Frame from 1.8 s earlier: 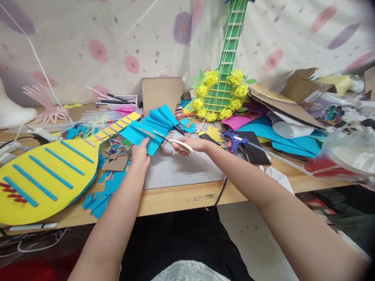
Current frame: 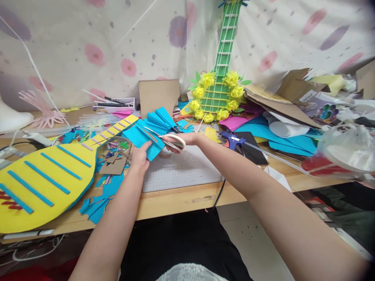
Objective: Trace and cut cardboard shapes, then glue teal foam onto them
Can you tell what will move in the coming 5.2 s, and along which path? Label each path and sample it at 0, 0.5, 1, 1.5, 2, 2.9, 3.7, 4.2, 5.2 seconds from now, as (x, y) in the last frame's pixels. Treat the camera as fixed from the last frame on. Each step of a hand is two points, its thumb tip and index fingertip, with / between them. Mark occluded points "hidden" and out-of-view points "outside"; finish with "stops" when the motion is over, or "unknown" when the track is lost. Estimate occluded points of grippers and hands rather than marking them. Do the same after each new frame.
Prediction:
white-handled scissors: (166, 139) (162, 136) (160, 136) (158, 136) (185, 144) (199, 145) stops
small teal foam piece: (142, 139) (142, 140) (144, 139) (143, 140) (127, 137) (190, 120) (187, 123) (184, 125) (167, 136)
large pleated teal foam sheet: (159, 121) (159, 121) (159, 121) (159, 121) (159, 121) (164, 123) (120, 99) (100, 112) (98, 119)
curved pointed cardboard cutout: (148, 136) (147, 136) (150, 136) (149, 136) (133, 132) (197, 119) (193, 122) (191, 124) hidden
left hand: (152, 140)/(146, 134) (151, 140)/(146, 134) (154, 142)/(150, 137) (153, 141)/(148, 135) (139, 138)/(133, 131) (160, 136)/(168, 123) (120, 89)/(123, 94) (122, 108)/(124, 108) (169, 139)/(165, 134)
right hand: (161, 136)/(169, 151) (157, 134)/(164, 148) (153, 138)/(167, 146) (151, 139)/(164, 143) (188, 149)/(191, 144) (194, 131)/(201, 128) (192, 133)/(198, 129) (189, 135)/(195, 130) (174, 141)/(176, 137)

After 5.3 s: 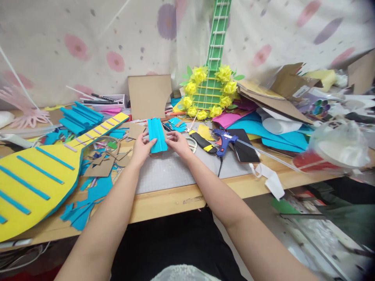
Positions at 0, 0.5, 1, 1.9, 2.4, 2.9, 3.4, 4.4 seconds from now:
small teal foam piece: (157, 135) (155, 129) (152, 130) (153, 135) (154, 134) (155, 136) (146, 138) (146, 138)
curved pointed cardboard cutout: hidden hidden (155, 140) (155, 141) (153, 140) (155, 144) (146, 137) (135, 133)
blue hot glue gun: (225, 139) (225, 139) (225, 139) (225, 139) (225, 139) (225, 139) (221, 140) (189, 112)
left hand: (157, 139)/(151, 133) (163, 138)/(156, 130) (152, 135)/(151, 132) (150, 136)/(149, 133) (146, 135)/(145, 132) (164, 150)/(158, 139) (155, 142)/(148, 135) (117, 128)/(138, 129)
right hand: (164, 140)/(167, 136) (163, 141)/(160, 138) (167, 141)/(165, 129) (166, 141)/(167, 138) (168, 142)/(167, 138) (185, 135)/(184, 135) (213, 145)/(224, 131) (183, 120)/(188, 120)

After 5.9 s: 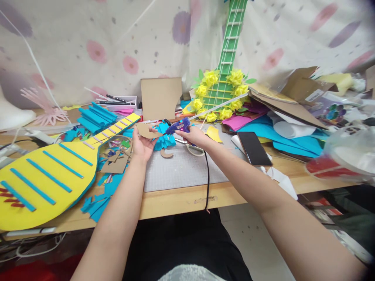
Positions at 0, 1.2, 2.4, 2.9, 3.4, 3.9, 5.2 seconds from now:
curved pointed cardboard cutout: (147, 131) (146, 129) (153, 132) (153, 134) (154, 136) (155, 134) (149, 130)
blue hot glue gun: (179, 127) (171, 126) (173, 117) (169, 117) (168, 120) (169, 123) (180, 127)
left hand: (134, 126)/(150, 127) (137, 125)/(152, 127) (140, 126)/(158, 128) (140, 126)/(159, 130) (138, 126)/(158, 129) (137, 126)/(156, 125) (133, 125)/(154, 128)
right hand: (175, 132)/(183, 136) (167, 133)/(178, 137) (167, 122)/(175, 126) (164, 124)/(173, 126) (162, 127)/(172, 130) (165, 130)/(175, 133) (175, 134)/(184, 136)

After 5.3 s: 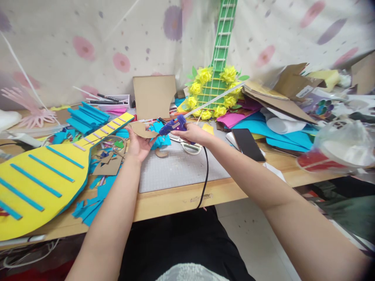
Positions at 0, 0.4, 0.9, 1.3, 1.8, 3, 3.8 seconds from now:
curved pointed cardboard cutout: (142, 130) (143, 130) (148, 133) (150, 135) (150, 134) (144, 131) (137, 128)
blue hot glue gun: (174, 125) (178, 125) (175, 116) (167, 116) (171, 116) (220, 130) (220, 132)
left hand: (124, 124)/(147, 127) (124, 125)/(147, 127) (133, 125)/(154, 129) (136, 126)/(156, 130) (138, 126)/(156, 129) (127, 125)/(149, 128) (115, 128)/(137, 122)
right hand: (170, 133)/(179, 135) (174, 132)/(182, 134) (171, 123)/(176, 127) (163, 123)/(170, 127) (167, 124)/(176, 127) (215, 134)/(220, 135) (153, 137)/(155, 129)

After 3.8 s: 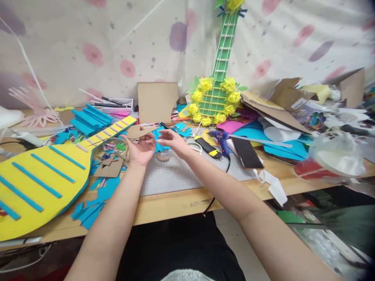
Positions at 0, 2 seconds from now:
left hand: (120, 130)/(142, 126) (145, 142)/(142, 143)
right hand: (156, 141)/(158, 132) (158, 127)/(157, 130)

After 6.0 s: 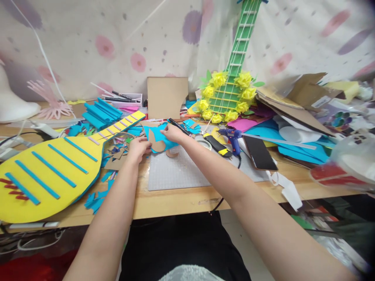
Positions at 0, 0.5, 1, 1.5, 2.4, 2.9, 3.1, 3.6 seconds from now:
small teal foam piece: (159, 137) (142, 129) (149, 131) (154, 130) stops
curved pointed cardboard cutout: (157, 144) (148, 131) (155, 134) (159, 137) (161, 141) stops
left hand: (153, 143)/(150, 139) (147, 135)/(142, 134) (159, 137)/(153, 134) (162, 137)/(156, 135) (155, 134)/(151, 134) (149, 132)/(145, 133) stops

